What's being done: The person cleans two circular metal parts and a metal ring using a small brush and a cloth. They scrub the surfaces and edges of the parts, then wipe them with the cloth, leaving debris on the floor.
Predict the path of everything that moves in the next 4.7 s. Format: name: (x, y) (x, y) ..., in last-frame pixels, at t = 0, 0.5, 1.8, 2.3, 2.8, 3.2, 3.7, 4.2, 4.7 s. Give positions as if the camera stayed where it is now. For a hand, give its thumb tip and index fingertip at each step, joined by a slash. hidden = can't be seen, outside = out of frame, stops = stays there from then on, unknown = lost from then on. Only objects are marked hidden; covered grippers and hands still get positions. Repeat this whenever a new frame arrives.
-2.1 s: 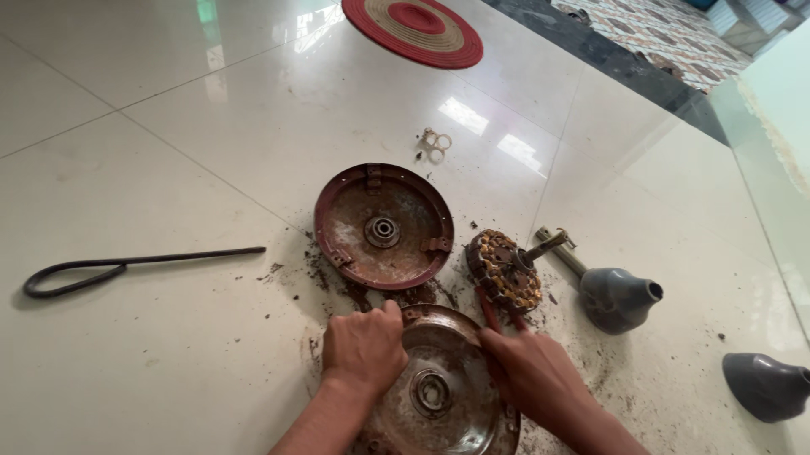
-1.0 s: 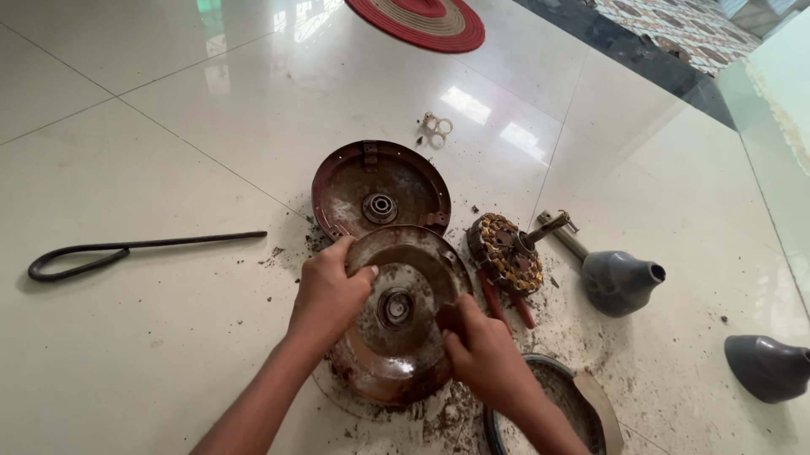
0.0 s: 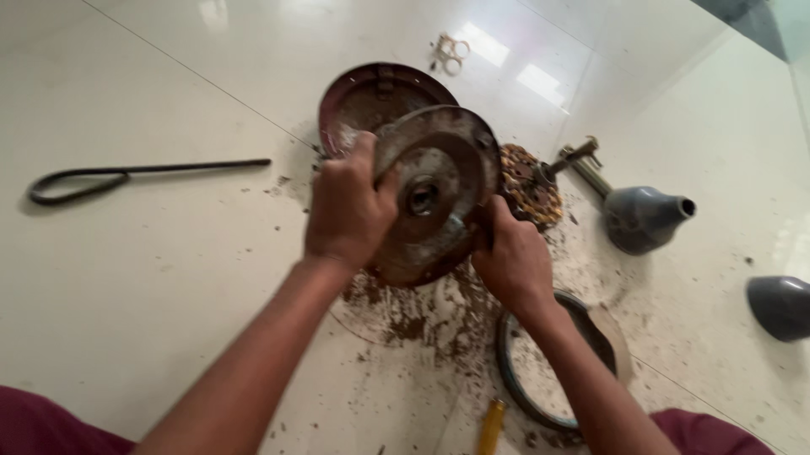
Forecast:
rusty steel fan cover plate: (423, 197) (415, 201) (442, 199) (457, 194) (454, 191) (456, 189) (456, 190) (459, 192) (464, 193)
reddish-brown sandpaper piece: (483, 230) (404, 284) (433, 274) (462, 255) (450, 257) (467, 249) (476, 248) (443, 266) hidden
left hand: (392, 159)/(379, 147) (386, 162)/(369, 153) (401, 176)/(402, 178) (419, 190)/(422, 174) (416, 188)/(420, 169) (418, 179)/(421, 162) (422, 188)/(425, 172) (424, 187)/(428, 173) (428, 182)/(432, 180)
right hand: (471, 239)/(472, 232) (419, 261)/(418, 264) (440, 274)/(429, 263) (453, 278)/(445, 262) (451, 255)/(447, 240) (460, 262)/(457, 244) (459, 261)/(459, 250) (460, 264)/(455, 251) (466, 270)/(454, 249)

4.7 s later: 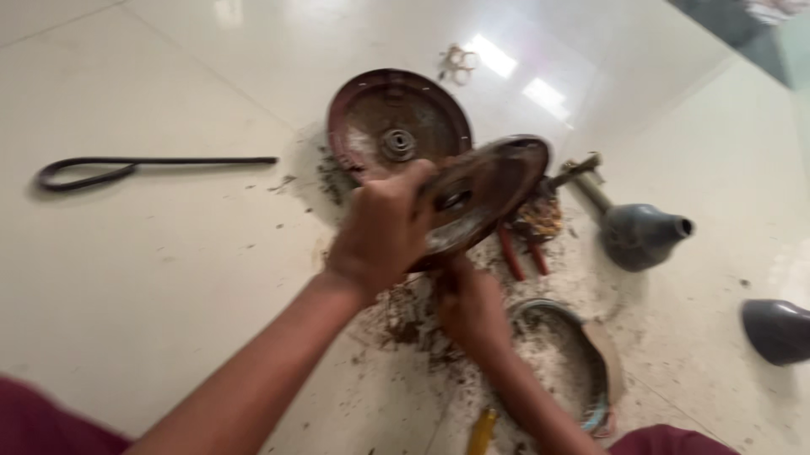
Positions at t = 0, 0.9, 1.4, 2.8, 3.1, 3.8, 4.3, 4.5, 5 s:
rusty steel fan cover plate: (466, 202) (374, 171) (392, 184) (395, 180) (391, 187) (398, 185) (410, 190) (414, 190) (416, 193)
left hand: (431, 190)/(435, 188) (349, 159)/(354, 137) (342, 163)/(364, 151) (359, 177)/(370, 168) (349, 183)/(359, 185) (365, 182)/(370, 165) (377, 190)/(379, 158) (379, 188)/(380, 161) (384, 194)/(383, 156)
right hand: (465, 279)/(454, 257) (393, 262)/(394, 256) (416, 250)/(422, 227) (421, 248)/(420, 246) (430, 254)/(423, 250) (421, 257)/(421, 262) (423, 258)/(419, 250) (427, 266)/(425, 253) (430, 267)/(425, 247)

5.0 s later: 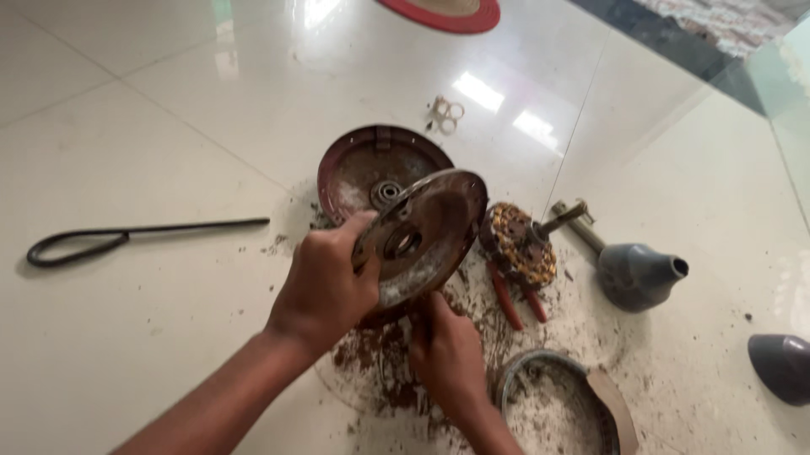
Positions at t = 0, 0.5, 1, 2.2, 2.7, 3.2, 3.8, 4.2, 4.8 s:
rusty steel fan cover plate: (410, 246) (424, 249) (425, 246) (428, 250) (420, 250) (417, 245) (428, 250) stops
left hand: (378, 249)/(376, 212) (379, 257)/(387, 219) (384, 256)/(391, 217) (389, 260)/(393, 219) (379, 260)/(386, 226) (384, 254)/(384, 236) (383, 260)/(394, 224) (385, 257)/(395, 222) (387, 258)/(396, 216)
right hand: (429, 316)/(423, 295) (434, 315)/(425, 304) (440, 308)/(438, 289) (419, 321)/(418, 317) (433, 330)/(431, 323) (429, 324)/(414, 319) (441, 330)/(419, 332) (424, 329)/(411, 330) (444, 330)/(415, 324)

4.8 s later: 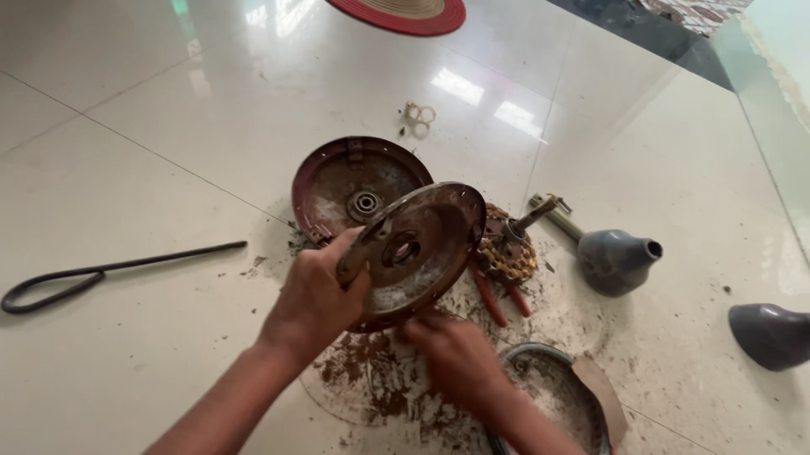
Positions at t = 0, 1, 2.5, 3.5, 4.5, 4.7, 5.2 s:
rusty steel fan cover plate: (408, 254) (408, 257) (355, 253) (364, 256) (387, 252) stops
reddish-brown sandpaper piece: hidden hidden hidden (409, 330) (409, 317) (430, 299) (434, 296)
left hand: (367, 268)/(373, 225) (368, 275)/(374, 229) (381, 204)/(343, 181) (343, 224)/(347, 206) (361, 232)/(360, 202) (357, 232)/(352, 198) (362, 230)/(352, 188)
right hand: (433, 331)/(404, 328) (439, 336)/(410, 323) (400, 342)/(377, 334) (408, 320)/(399, 331) (415, 316)/(410, 311) (423, 307)/(415, 310) (427, 293)/(424, 290)

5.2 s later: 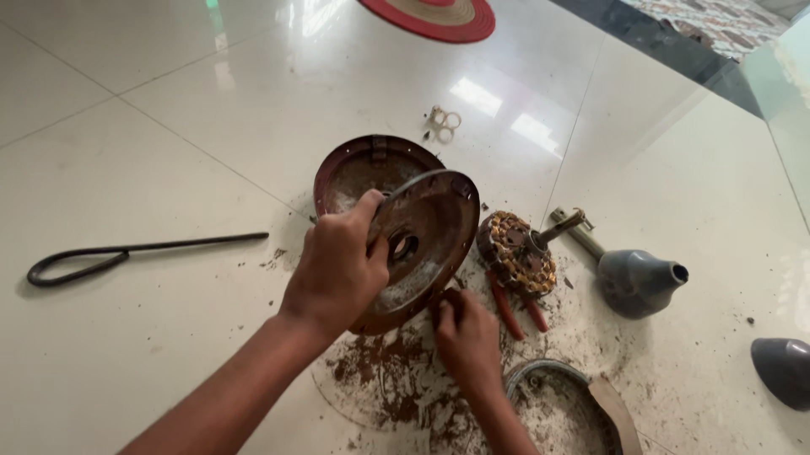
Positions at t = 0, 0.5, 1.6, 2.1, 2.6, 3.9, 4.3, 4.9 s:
rusty steel fan cover plate: (406, 250) (400, 249) (402, 295) (395, 268) (402, 270) stops
reddish-brown sandpaper piece: (448, 305) (439, 309) (448, 400) hidden hidden hidden hidden outside
left hand: (385, 232)/(378, 189) (374, 232)/(364, 187) (372, 258)/(366, 238) (360, 241)/(353, 242) (359, 234)/(332, 233) (353, 262)/(354, 251) (351, 261)/(350, 259) (368, 274)/(359, 271)
right hand: (442, 300)/(438, 297) (442, 299)/(444, 299) (452, 398)/(447, 395) (516, 438)/(515, 434) (519, 399)/(526, 390) (527, 388)/(528, 394) (451, 298)/(437, 299) (421, 295)/(419, 290)

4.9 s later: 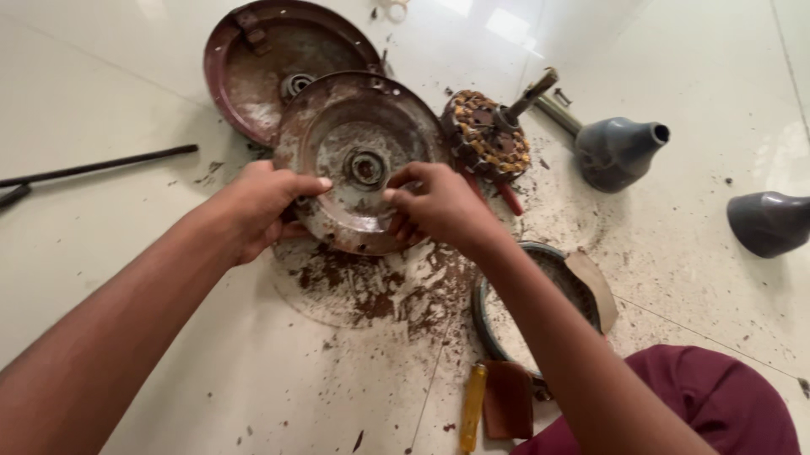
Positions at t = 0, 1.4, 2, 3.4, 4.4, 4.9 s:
rusty steel fan cover plate: (366, 166) (350, 161) (360, 142) stops
metal rotor ring with blue edge: (537, 312) (537, 312) (534, 305) (389, 223) (365, 214) (367, 215)
reddish-brown sandpaper piece: (508, 399) (508, 399) (508, 399) (504, 282) hidden hidden
small dark screw: (386, 202) (371, 217) (371, 217) hidden hidden hidden
left hand: (326, 180)/(318, 180) (296, 169)/(281, 180) (395, 211)/(361, 160) (406, 138)/(400, 201) (427, 184)/(377, 224) (414, 167)/(360, 204)
right hand: (387, 196)/(386, 193) (550, 246)/(546, 276) (462, 342)/(488, 329) (500, 273)/(490, 263) (356, 254)/(370, 242) (376, 247)/(380, 253)

